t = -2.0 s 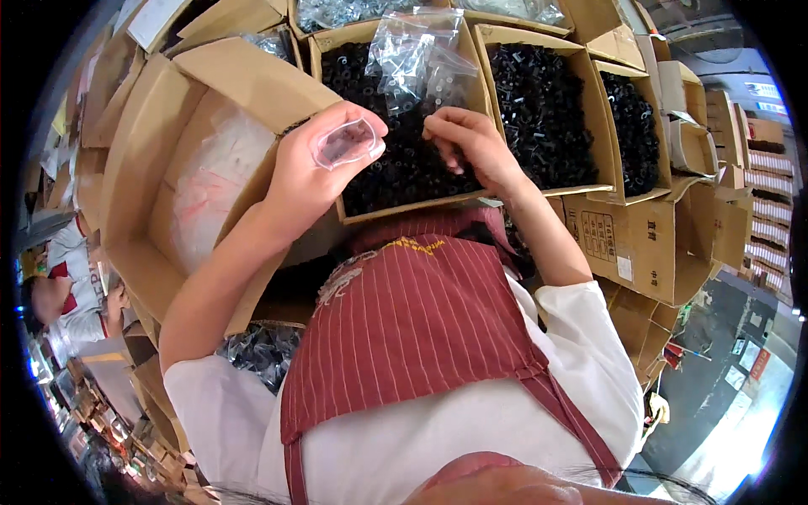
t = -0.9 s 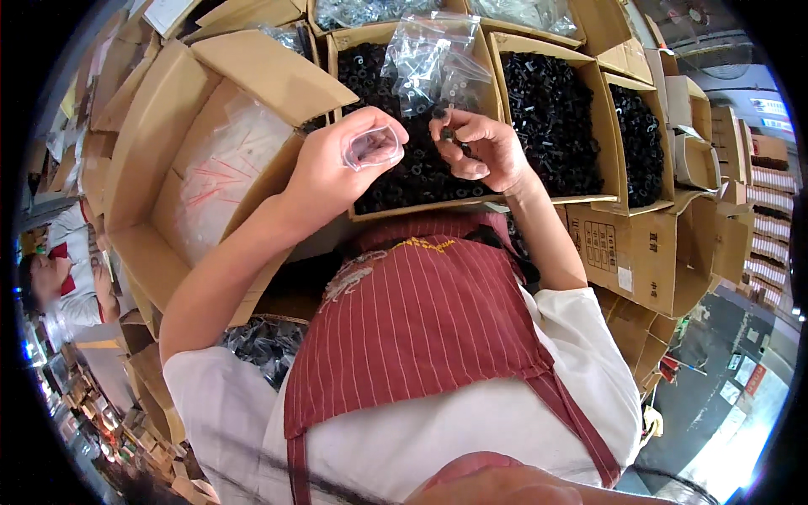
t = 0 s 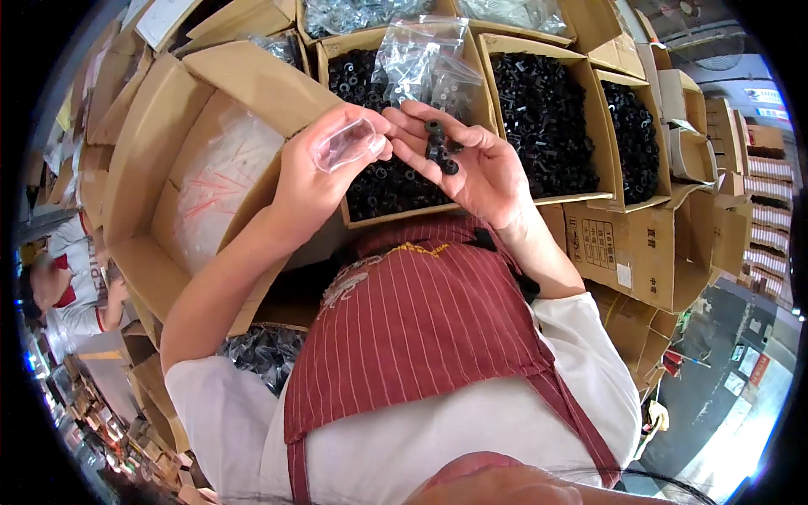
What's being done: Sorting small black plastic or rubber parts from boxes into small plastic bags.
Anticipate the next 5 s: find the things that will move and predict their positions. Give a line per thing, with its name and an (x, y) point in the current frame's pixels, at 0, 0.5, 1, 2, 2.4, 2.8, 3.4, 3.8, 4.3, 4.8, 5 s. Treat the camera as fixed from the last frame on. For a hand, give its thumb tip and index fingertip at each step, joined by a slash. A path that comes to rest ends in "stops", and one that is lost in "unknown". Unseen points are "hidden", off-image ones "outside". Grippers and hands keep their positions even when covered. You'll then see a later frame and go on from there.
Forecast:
small clear zip bag: (346, 145) (345, 146) (359, 152) (374, 159) (419, 100) (428, 86) stops
small clear zip bag: hidden hidden hidden hidden hidden hidden (224, 127) (240, 90) (369, 108) (386, 167) (380, 189)
handful of small black parts: (439, 148) (444, 148) (443, 132) (365, 162) hidden hidden hidden hidden hidden hidden hidden
left hand: (379, 140)/(387, 128) (378, 141)/(386, 130) (389, 161)/(389, 135) (400, 183)/(401, 131) (371, 148)/(390, 112) (212, 107)/(208, 111) (219, 114)/(219, 118) (251, 75)/(243, 64) (343, 102)/(326, 56) (375, 133)/(372, 121) (378, 140)/(372, 133)
right hand: (459, 120)/(409, 107) (465, 157)/(411, 103) (460, 101)/(434, 95) (408, 148)/(379, 142) (457, 92)/(451, 78) (473, 67)/(464, 54) (455, 90)/(442, 82) (416, 108)/(423, 56) (421, 102)/(415, 89) (405, 136)/(403, 87) (399, 158)/(386, 107)

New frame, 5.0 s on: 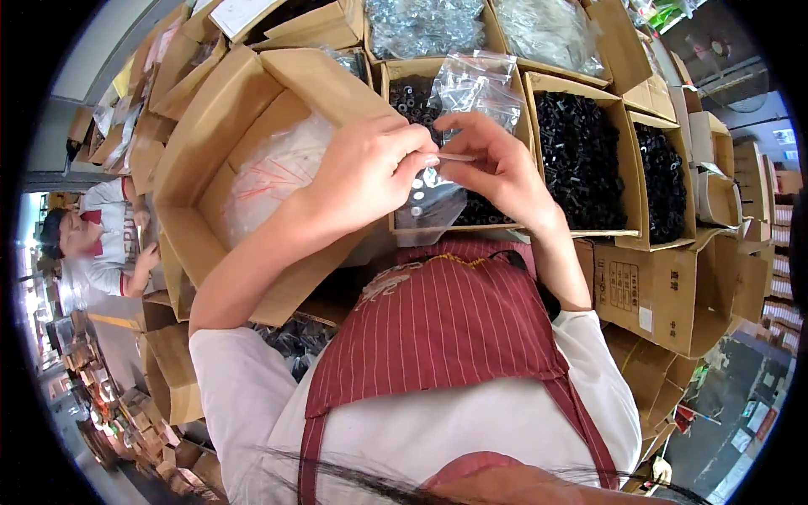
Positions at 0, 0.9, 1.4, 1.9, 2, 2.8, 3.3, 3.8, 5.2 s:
small clear zip bag: (429, 196) (432, 154) (435, 171) (444, 205) (444, 206) (421, 152) (420, 150) (420, 150) (423, 166)
handful of small black parts: hidden hidden hidden hidden hidden (487, 162) (484, 169) (485, 167) (496, 144)
left hand: (433, 152)/(428, 145) (440, 170)/(439, 134) (440, 188)/(443, 161) (459, 234)/(470, 206) (460, 235)/(469, 213) (445, 182)/(452, 133) (443, 177)/(451, 135) (442, 177)/(452, 140) (442, 187)/(443, 155)
right hand: (449, 172)/(442, 126) (491, 183)/(455, 161) (479, 159)/(471, 148) (458, 210)/(464, 207) (459, 208)/(464, 205) (512, 141)/(476, 139) (502, 180)/(471, 150) (496, 167)/(470, 146) (505, 112)/(487, 121)

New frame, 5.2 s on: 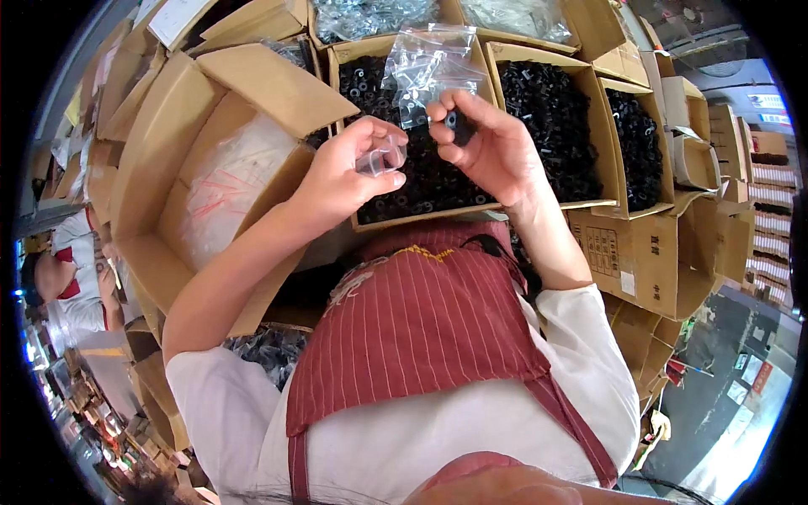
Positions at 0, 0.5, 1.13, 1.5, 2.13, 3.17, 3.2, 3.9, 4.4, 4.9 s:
small clear zip bag: (380, 158) (351, 157) (358, 178) (371, 167) (325, 173) (420, 105) (446, 87) stops
small clear zip bag: hidden hidden hidden hidden hidden hidden hidden (223, 107) (281, 40) (356, 88)
handful of small black parts: (458, 126) (442, 128) (413, 132) (391, 135) (382, 158) hidden hidden hidden hidden hidden
left hand: (403, 178)/(401, 142) (406, 166)/(405, 131) (392, 168)/(394, 133) (420, 177)/(409, 137) (417, 170)/(411, 137) (248, 118)/(251, 107) (252, 121)/(257, 110) (210, 74)/(200, 81) (234, 39)/(254, 69) (365, 116)/(365, 109)
right hand: (467, 90)/(446, 102) (378, 112)/(399, 147) (405, 172)/(385, 149) (365, 85)/(361, 124) (407, 167)/(378, 138) (447, 86)/(440, 68) (447, 90)/(439, 74) (438, 99)/(426, 81) (416, 112)/(393, 99) (375, 189)/(381, 82)

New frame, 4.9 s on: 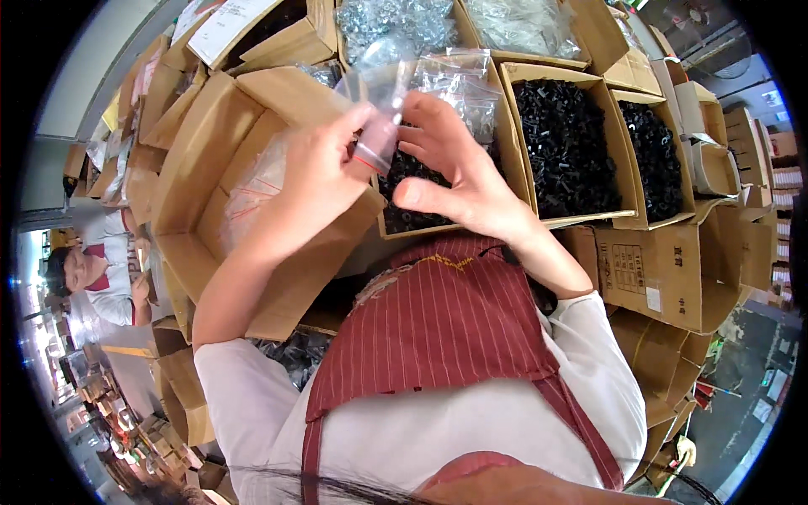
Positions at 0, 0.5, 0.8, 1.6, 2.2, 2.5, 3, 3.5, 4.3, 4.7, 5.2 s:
small clear zip bag: (377, 107) (398, 136) (413, 151) (419, 191) (400, 191) (411, 210) (395, 184) (401, 166) (414, 187) stops
left hand: (386, 132)/(387, 126) (402, 160)/(394, 155) (397, 150)/(400, 108) (401, 157)/(410, 147) (410, 156)/(397, 153) (405, 162)/(379, 169) (424, 182)/(387, 171) (415, 177)/(410, 131) (412, 190)/(413, 175) (425, 200)/(418, 184) (427, 207)/(419, 190)
right hand: (391, 190)/(398, 102) (415, 147)/(402, 132) (417, 151)/(412, 127) (431, 172)/(415, 137) (426, 195)/(408, 161) (436, 205)/(414, 171) (462, 159)/(452, 113) (462, 201)/(418, 170) (464, 168)/(451, 157) (441, 206)/(459, 182) (447, 162)/(455, 178)

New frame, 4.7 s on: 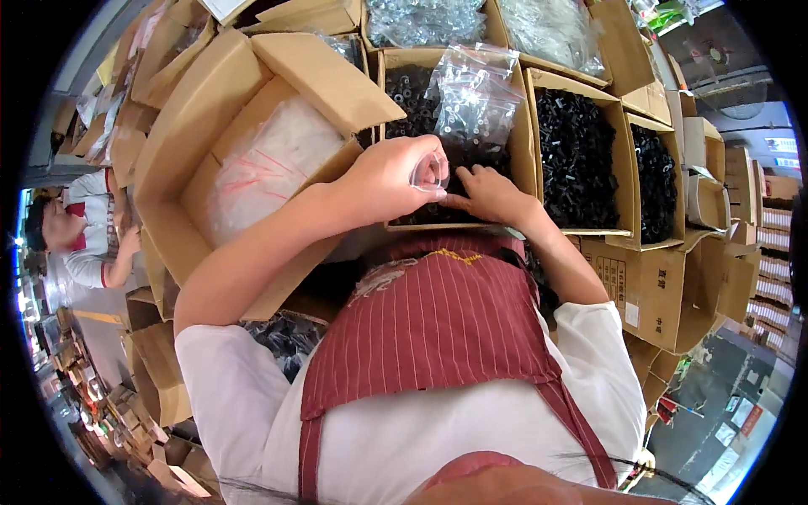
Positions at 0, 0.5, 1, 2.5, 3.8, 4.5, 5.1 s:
small clear zip bag: (429, 172) (430, 177) (421, 162) (415, 157) (411, 154) (418, 165) (412, 154)
handful of small black parts: hidden hidden (479, 172) (479, 178) (490, 159) stops
left hand: (439, 195)/(434, 178) (440, 202)/(434, 184) (448, 177)/(441, 166) (446, 167)/(447, 153) (445, 160)/(445, 150) (444, 177)/(446, 167) (444, 165)/(446, 157)
right hand: (443, 200)/(462, 177) (461, 157)/(464, 174) (498, 146)/(461, 153) (493, 180)/(454, 158) (522, 146)/(464, 129) (450, 209)/(452, 198) (509, 138)/(475, 132)

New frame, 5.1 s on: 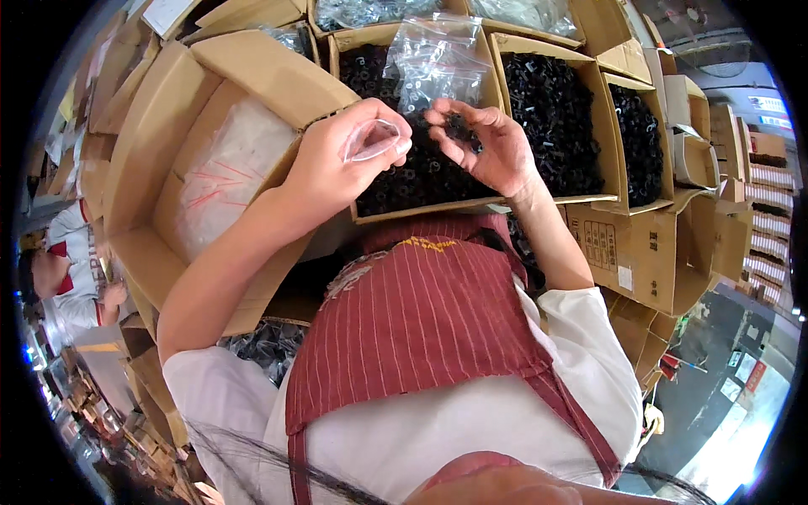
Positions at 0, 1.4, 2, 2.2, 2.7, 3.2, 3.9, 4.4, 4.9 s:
small clear zip bag: (371, 140) (401, 134) (400, 153) (380, 153) (353, 158) (437, 105) (468, 92) stops
small clear zip bag: hidden hidden hidden hidden hidden hidden (228, 107) (319, 68) (416, 95)
handful of small black parts: (460, 130) (461, 138) (444, 113) (401, 132) hidden hidden hidden hidden hidden
left hand: (406, 148)/(407, 139) (398, 138)/(402, 123) (420, 165)/(415, 138) (408, 175)/(402, 144) (418, 164)/(415, 122) (300, 83)/(286, 86) (229, 109)/(216, 120) (295, 64)/(315, 54) (365, 134)/(360, 107)
right hand: (477, 110)/(439, 108) (476, 112)/(433, 96) (447, 39)/(430, 100) (371, 49)/(385, 123) (419, 112)/(373, 112) (469, 84)/(467, 82) (494, 78)/(489, 63) (420, 126)/(379, 76) (456, 94)/(458, 54)

